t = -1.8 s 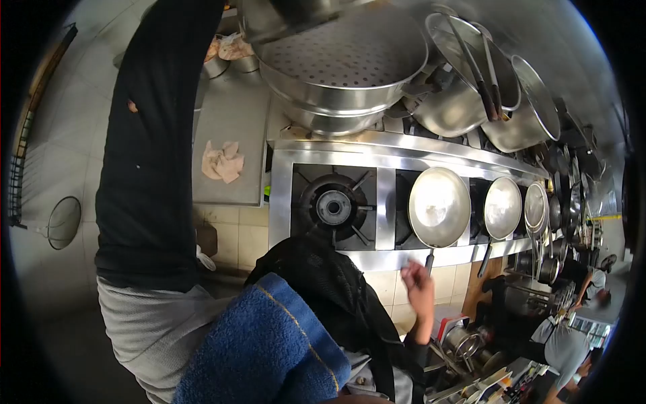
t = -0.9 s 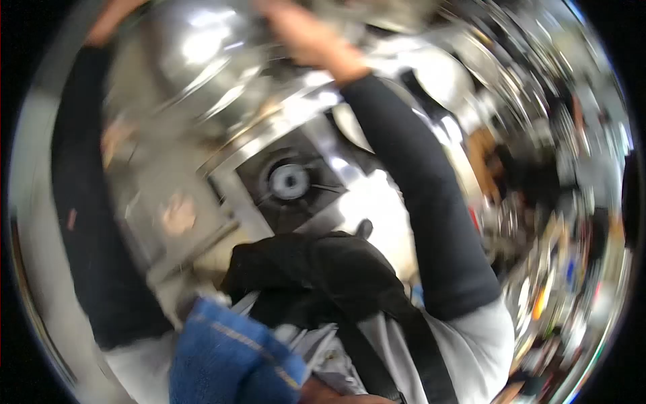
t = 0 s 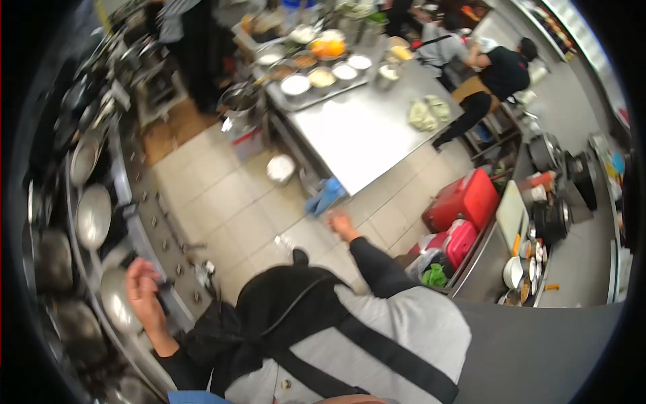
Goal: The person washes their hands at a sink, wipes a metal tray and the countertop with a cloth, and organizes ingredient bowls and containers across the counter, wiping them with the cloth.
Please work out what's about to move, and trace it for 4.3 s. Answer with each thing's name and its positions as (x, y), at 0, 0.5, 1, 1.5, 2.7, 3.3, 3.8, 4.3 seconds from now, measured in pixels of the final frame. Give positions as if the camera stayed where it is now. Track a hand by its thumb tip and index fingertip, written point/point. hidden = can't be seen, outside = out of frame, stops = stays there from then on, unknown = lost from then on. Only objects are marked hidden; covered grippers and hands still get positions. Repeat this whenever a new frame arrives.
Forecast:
larger pale green cloth: (421, 116) (421, 116) (414, 109) (350, 147) (360, 131) (372, 130) stops
smaller green cloth: (438, 107) (438, 107) (438, 107) (438, 107) (407, 61) (399, 117) stops
left hand: (146, 281)/(140, 264) (223, 240)/(220, 236) (249, 193)/(240, 189) (330, 170)/(322, 161) (385, 127)/(366, 117) (388, 117)/(372, 115) (328, 84)/(319, 90) (273, 87)/(277, 92)
right hand: (328, 214)/(326, 216) (358, 178)/(365, 187) (403, 118)/(412, 116) (415, 109)/(417, 101) (411, 56)/(412, 57) (416, 116)/(402, 107) (404, 124)/(399, 110) (400, 123)/(397, 109)

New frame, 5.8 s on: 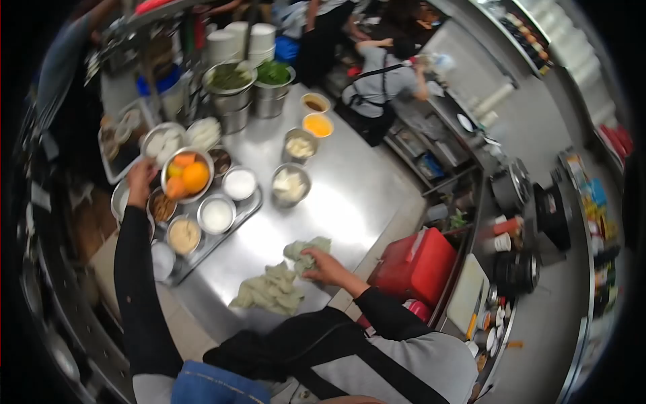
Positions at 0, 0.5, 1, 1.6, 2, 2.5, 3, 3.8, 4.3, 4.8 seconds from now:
steel container heaped with white vegetable strips: (204, 133) (204, 133) (204, 137) (198, 135) (197, 128) (227, 125) (260, 253) (259, 248) stops
shallow steel bowl of round white slices: (165, 142) (165, 142) (165, 142) (165, 142) (165, 142) (165, 142) (165, 142) (162, 140) (228, 86) (266, 71)
left hand: (149, 158)/(149, 159) (109, 275)/(97, 268) outside outside (274, 401)/outside (231, 392)/(220, 396) (233, 318)/(222, 313) (227, 367)/(221, 367) (221, 375)/(216, 374) (236, 338)/(226, 337)
right hand: (305, 274)/(304, 251) (302, 237)/(304, 203) (200, 147)/(192, 113) (193, 152)/(189, 118) (197, 145)/(193, 109) (235, 146)/(221, 107) (281, 265)/(250, 240) (177, 131)/(183, 132) (249, 72)/(254, 77) (281, 79)/(284, 77)

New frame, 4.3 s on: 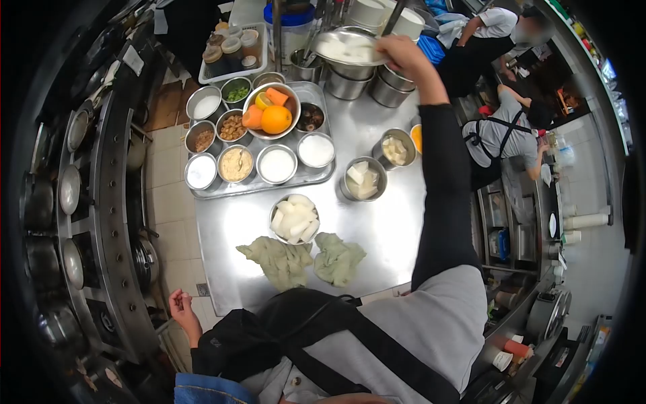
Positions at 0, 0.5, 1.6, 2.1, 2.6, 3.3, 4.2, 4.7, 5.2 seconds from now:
shallow steel bowl of round white slices: (348, 48) (401, 59) (406, 63) (406, 63) (406, 63) (406, 63) (406, 63) hidden hidden
steel bowl of orange and carrots: (271, 111) (271, 111) (271, 111) (270, 112) (367, 162) (392, 250) (388, 245) (388, 245) hidden
steel container of white chunks: (362, 180) (362, 180) (362, 180) (362, 180) (362, 180) (364, 179) (209, 316) (207, 354) (157, 366)
steel cup of shredded ginger: (268, 81) (268, 81) (268, 81) (268, 81) (268, 81) (268, 81) (273, 87) (274, 90) (137, 277)
left hand: (185, 295)/(181, 291) (218, 278)/(211, 271) (264, 290)/(257, 277) (220, 311)/(208, 301) (216, 282)/(212, 269) (357, 190)/(347, 190) (207, 334)/(203, 336) (212, 367)/(211, 368) (161, 376)/(160, 375)
right hand: (379, 47)/(381, 55) (413, 74)/(417, 75) (335, 148)/(333, 152) (288, 108)/(296, 105) (392, 147)/(392, 146) (416, 245)/(417, 239) (278, 85)/(282, 89) (285, 80)/(296, 86) (143, 277)/(155, 274)

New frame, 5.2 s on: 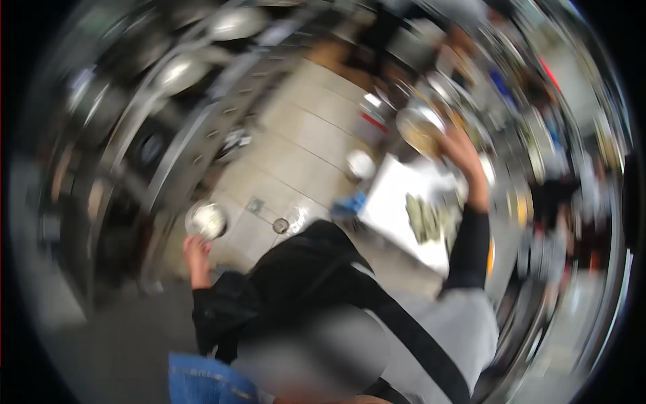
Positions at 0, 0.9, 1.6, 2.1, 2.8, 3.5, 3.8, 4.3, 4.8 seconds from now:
steel container of white chunks: (207, 221) (102, 190) (67, 206) (61, 214) (62, 226) (74, 190) stops
steel cup of shredded ginger: (421, 129) (199, 111) (93, 169) (82, 176) stops
left hand: (199, 236)/(195, 233) (101, 202)/(100, 205) (66, 214)/(65, 217) (58, 220)/(58, 222) (62, 234)/(63, 222) (75, 195)/(72, 181) (59, 213)/(63, 215) (39, 223)/(41, 218) (56, 212)/(57, 212)
right hand: (438, 135)/(438, 143) (218, 98)/(223, 99) (97, 161)/(99, 163) (72, 168)/(77, 161) (60, 236)/(53, 224) (87, 185)/(86, 173) (62, 197)/(63, 194) (56, 226)/(57, 227) (53, 215)/(53, 219)

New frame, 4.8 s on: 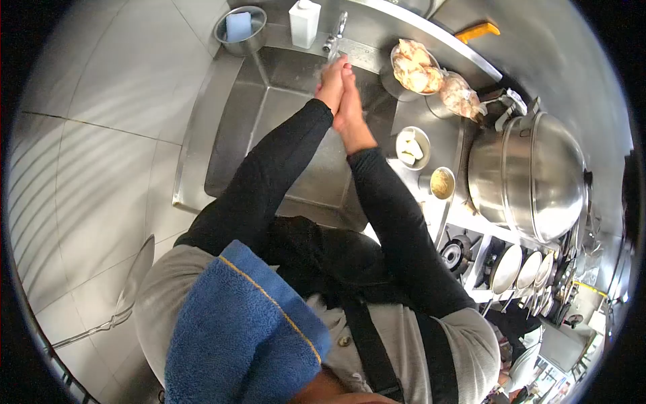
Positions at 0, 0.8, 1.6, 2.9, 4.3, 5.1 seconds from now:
steel cup of shredded ginger: (439, 183) (439, 183) (439, 183) (444, 181) (373, 153) (342, 178)
left hand: (346, 60)/(347, 63) (369, 74)/(366, 76) (404, 169)/(419, 176) (369, 76)/(371, 75) (368, 182)/(383, 153) (358, 147)/(359, 168)
right hand: (351, 69)/(338, 65) (357, 138)/(332, 144) (322, 75)/(322, 74) (436, 194)/(444, 195) (378, 166)/(389, 156) (349, 151)/(351, 171)

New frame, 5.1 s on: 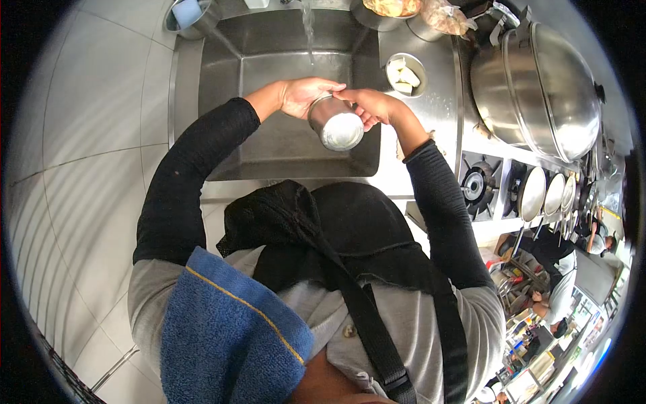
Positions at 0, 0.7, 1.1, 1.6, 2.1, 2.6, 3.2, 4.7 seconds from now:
steel container of white chunks: (405, 76) (405, 76) (405, 76) (405, 76) (404, 71) (476, 138) (478, 288) (474, 389)
steel cup of shredded ginger: (336, 122) (412, 120) (407, 117) (406, 114) (403, 112) (460, 187) (459, 293) (459, 392)
chrome faucet handle: outside outside outside outside (299, 5) (401, 28) hidden hidden
left hand: (343, 85)/(351, 108) (399, 103)/(403, 95) (321, 17)/(322, 17) (281, 17)/(281, 17) (273, 21)/(267, 16) (254, 114)/(250, 109) (486, 188)/(491, 176) (489, 299)/(491, 296)
right hand: (335, 92)/(344, 113) (414, 147)/(433, 131) (419, 109)/(433, 105) (439, 109)/(444, 102) (406, 101)/(405, 91) (467, 169)/(469, 161) (464, 293)/(465, 292) (464, 392)/(466, 392)

